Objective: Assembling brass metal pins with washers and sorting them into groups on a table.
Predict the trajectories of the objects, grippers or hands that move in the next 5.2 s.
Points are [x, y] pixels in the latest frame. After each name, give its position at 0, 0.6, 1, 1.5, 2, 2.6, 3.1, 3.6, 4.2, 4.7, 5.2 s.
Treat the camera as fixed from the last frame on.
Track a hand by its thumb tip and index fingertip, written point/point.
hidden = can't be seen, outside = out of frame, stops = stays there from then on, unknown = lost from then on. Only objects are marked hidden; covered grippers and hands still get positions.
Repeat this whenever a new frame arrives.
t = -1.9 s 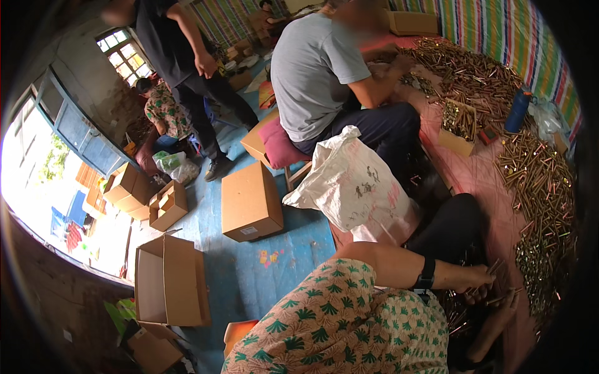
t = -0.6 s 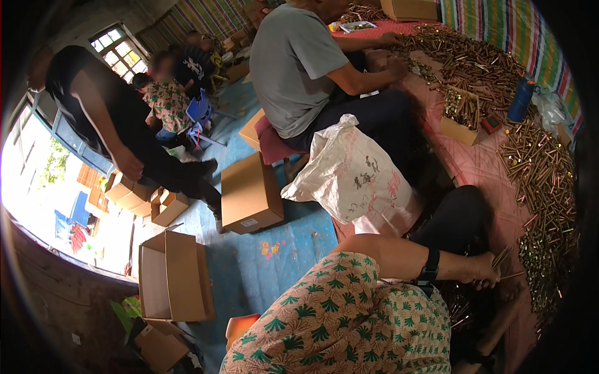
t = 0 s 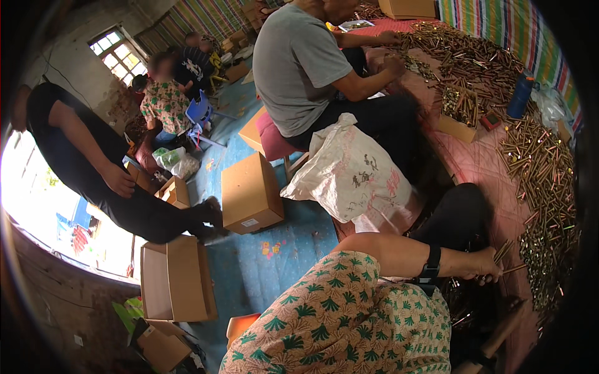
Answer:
bunch of brass bolts: hidden hidden [526, 235] [529, 235] [532, 248] [527, 268] [527, 274] [528, 252] [528, 252] [527, 268] [526, 270]
long brass bolt: hidden hidden [540, 249] [539, 249] [543, 264] [534, 287] [530, 292] [539, 266] [540, 266] [533, 288] [532, 290]
right hand: [527, 298]/[520, 296] [525, 309]/[525, 303] [529, 295]/[523, 297] [528, 295]/[524, 296] [536, 306]/[537, 304] [540, 296]/[540, 296] [539, 296]/[542, 295] [549, 277]/[552, 273] [556, 266]/[554, 267] unknown

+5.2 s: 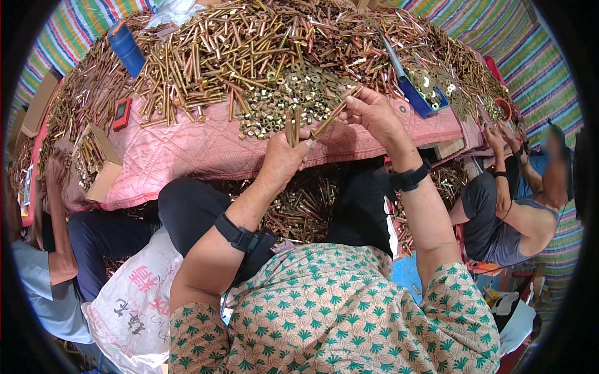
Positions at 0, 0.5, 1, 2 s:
bunch of brass bolts: [292, 129] [288, 130] [264, 124] [286, 129]
long brass bolt: [325, 124] [318, 125] [293, 106] [319, 125]
copper-colored metal sleeve: [344, 104] [322, 120] [294, 104] [320, 123]
left hand: [312, 143]/[310, 137] [312, 137]/[314, 134] [289, 125]/[291, 123] [309, 141]/[310, 138]
right hand: [348, 96]/[345, 100] [320, 119]/[320, 125] [320, 118]/[320, 114] [342, 103]/[336, 96]

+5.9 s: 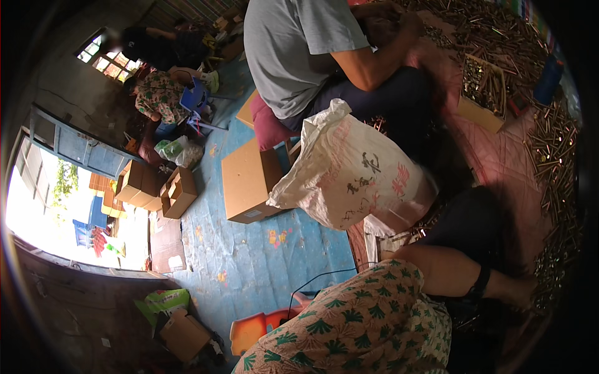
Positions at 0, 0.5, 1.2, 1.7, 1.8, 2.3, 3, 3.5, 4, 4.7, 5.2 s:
left hand: [527, 309]/[529, 304] [524, 314]/[531, 308] [520, 314]/[524, 308] [520, 315]/[526, 308] [520, 317]/[528, 307] [521, 317]/[532, 306] [525, 305]/[537, 291] [515, 273]/[523, 263] [531, 296]/[530, 289] [528, 300]/[528, 296] [527, 310]/[531, 303]

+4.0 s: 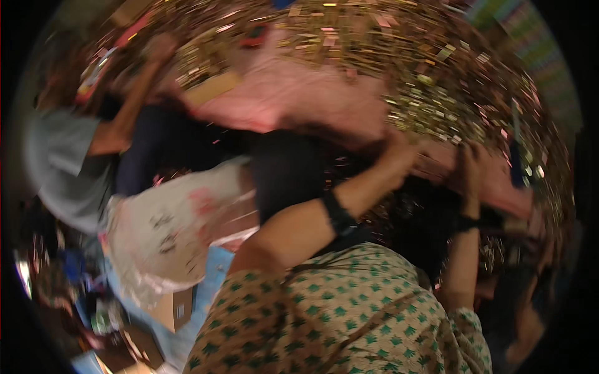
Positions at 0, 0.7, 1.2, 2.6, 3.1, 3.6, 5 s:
left hand: [420, 141]/[413, 137] [422, 146]/[420, 143] [433, 150]/[431, 141] [430, 149]/[424, 139] [431, 148]/[423, 138] [429, 142]/[425, 138] [433, 152]/[427, 141]
right hand: [458, 151]/[461, 140] [454, 142]/[454, 136] [440, 155]/[455, 135] [441, 148]/[455, 131] [444, 147]/[466, 133] [457, 137]/[463, 132] [451, 133]/[457, 127]

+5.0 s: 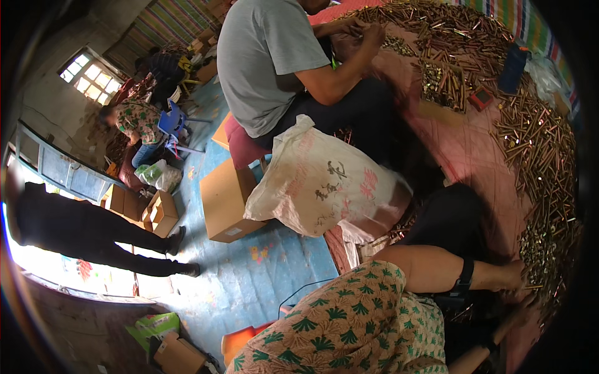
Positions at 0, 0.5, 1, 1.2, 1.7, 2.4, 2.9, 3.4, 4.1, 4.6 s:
bunch of brass bolts: hidden hidden hidden hidden hidden [521, 264] [526, 262] [526, 263] [525, 275] [526, 267]
long brass bolt: hidden hidden hidden hidden hidden [534, 277] [535, 277] [537, 277] [533, 292] [536, 281]
left hand: [519, 289]/[522, 278] [515, 293]/[523, 278] [518, 291]/[521, 281] [519, 292]/[519, 285] [516, 297]/[517, 292] [524, 282]/[524, 280] [526, 282]/[525, 280] [528, 282]/[526, 281] [523, 295]/[522, 296] [526, 286]/[526, 283]
right hand: [535, 286]/[541, 286] [535, 284]/[540, 283] [533, 283]/[538, 281] [532, 285]/[537, 282] [531, 286]/[535, 283] [532, 294]/[535, 294] [551, 277]/[553, 274] [550, 269]/[550, 270] [539, 296]/[541, 296] unknown

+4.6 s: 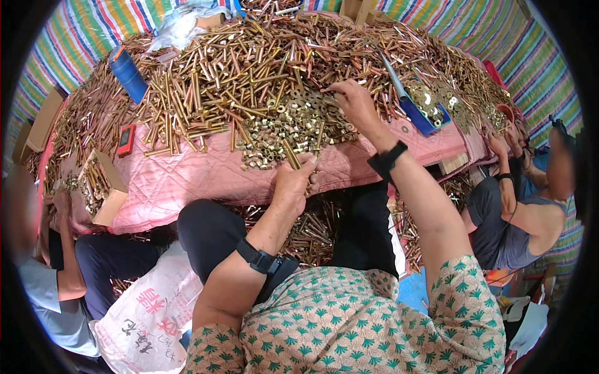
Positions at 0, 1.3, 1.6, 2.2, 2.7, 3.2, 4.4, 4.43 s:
bunch of brass bolts: [291, 156] [303, 156] [299, 159] [298, 158] [305, 163] [314, 165] [291, 157] [287, 155]
long brass bolt: [318, 139] [331, 143] [326, 145] [324, 145] [335, 153] [347, 159] [321, 143] [317, 141]
copper-colored metal sleeve: hidden hidden hidden hidden [363, 120] [374, 141] [322, 141] [318, 139]
left hand: [314, 158]/[313, 156] [321, 161]/[321, 159] [321, 162]/[321, 160] [320, 162]/[318, 160] [326, 170]/[324, 167] [334, 176]/[332, 174] [319, 160]/[322, 159] [315, 157]/[317, 155]
right hand: [338, 95]/[333, 89] [356, 77]/[345, 74] [343, 93]/[322, 78] [358, 108]/[341, 91] [370, 134]/[364, 133] [386, 133]/[380, 133] [343, 143]/[340, 143] [343, 139]/[341, 139]

